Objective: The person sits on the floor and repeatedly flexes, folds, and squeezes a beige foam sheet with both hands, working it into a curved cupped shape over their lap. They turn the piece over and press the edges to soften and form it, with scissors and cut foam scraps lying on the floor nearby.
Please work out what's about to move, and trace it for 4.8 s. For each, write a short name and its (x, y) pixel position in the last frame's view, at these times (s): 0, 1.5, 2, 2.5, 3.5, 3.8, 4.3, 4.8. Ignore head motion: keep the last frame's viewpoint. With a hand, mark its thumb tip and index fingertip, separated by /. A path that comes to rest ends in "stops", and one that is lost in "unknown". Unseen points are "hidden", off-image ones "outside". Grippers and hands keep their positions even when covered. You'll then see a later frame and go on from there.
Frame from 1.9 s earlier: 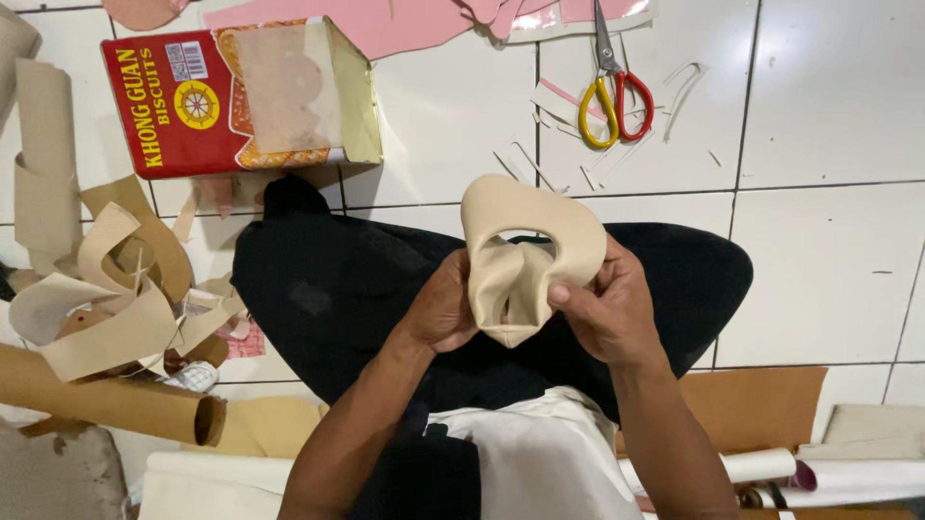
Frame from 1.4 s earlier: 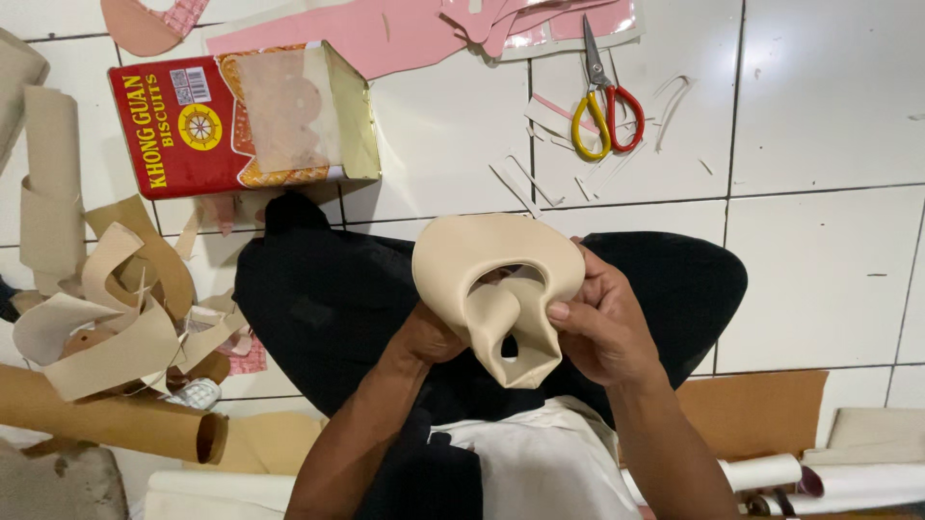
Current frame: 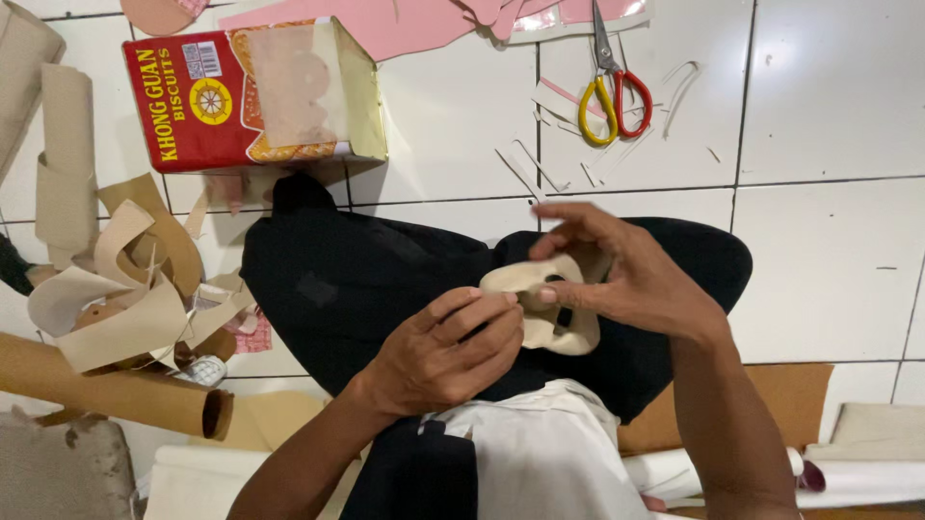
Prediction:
beige foam shoe-upper piece: (549, 300) (454, 246) (447, 260) (457, 254) (485, 276) (500, 290) (508, 278) (521, 262)
left hand: (505, 345)/(514, 330) (493, 294)/(498, 276) (472, 300)/(462, 298) (443, 298)/(451, 250) (460, 307)/(462, 275) (485, 303)/(490, 284) (487, 284)/(487, 263) (475, 239)/(507, 244)
right hand: (546, 300)/(537, 220) (535, 264)/(495, 254) (516, 268)/(480, 276) (507, 268)/(525, 227) (516, 307)/(505, 283) (531, 313)/(528, 275) (550, 284)/(549, 248) (540, 273)/(534, 252)

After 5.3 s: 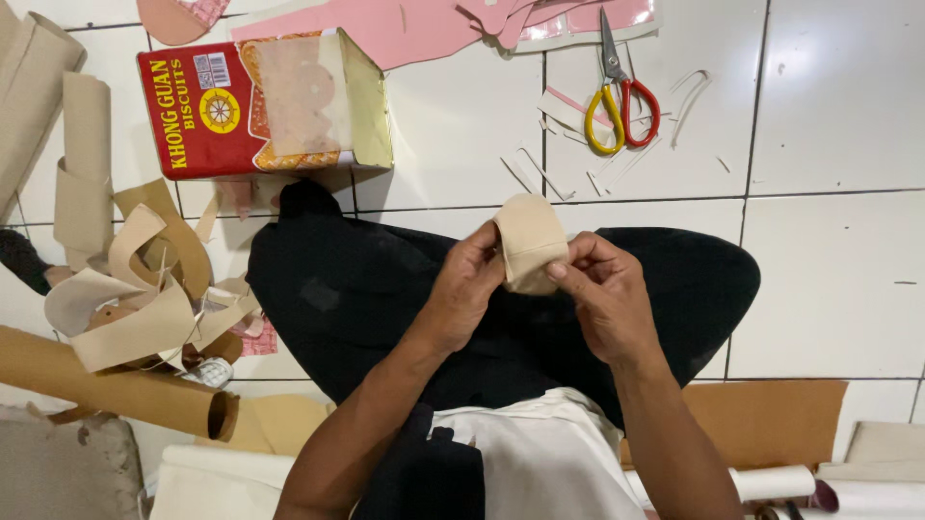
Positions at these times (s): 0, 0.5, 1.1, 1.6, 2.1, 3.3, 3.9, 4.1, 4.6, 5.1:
beige foam shoe-upper piece: (532, 244) (532, 231) (536, 255) (527, 271) (553, 235) (549, 242) (534, 326) (535, 320) (529, 231) (495, 253)
left hand: (512, 252)/(522, 235) (510, 221)/(503, 219) (511, 214)/(500, 200) (511, 200)/(505, 184) (524, 248)/(510, 227) (531, 270)/(528, 251) (534, 327)/(533, 309) (536, 329)/(533, 317) (483, 278)/(489, 267) (475, 283)/(481, 250)
right hand: (556, 269)/(561, 265) (555, 254)/(537, 224) (545, 269)/(537, 227) (536, 272)/(523, 236) (541, 262)/(545, 227) (592, 251)/(602, 229) (559, 343)/(552, 306) (557, 341)/(554, 310) (564, 287)/(572, 269) (544, 294)/(561, 275)

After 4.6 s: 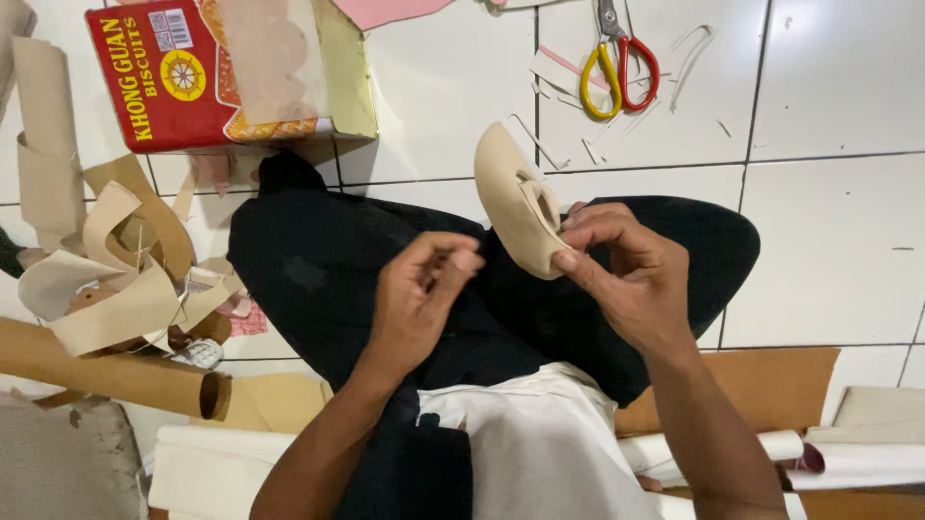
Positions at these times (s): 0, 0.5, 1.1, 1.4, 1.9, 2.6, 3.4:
beige foam shoe-upper piece: (520, 202) (485, 226) (461, 222) (455, 225) (457, 233) (469, 200) (476, 240)
left hand: (473, 252)/(480, 241) (465, 258)/(470, 224) (463, 255)/(473, 223) (465, 267)/(474, 236) (478, 262)/(474, 219) (460, 237)/(469, 202) (463, 232)/(470, 204)
right hand: (556, 260)/(565, 242) (536, 268)/(554, 248) (508, 279)/(531, 259) (518, 274)/(541, 252) (522, 258)/(539, 252) (518, 265)/(541, 234) (519, 269)/(539, 230)

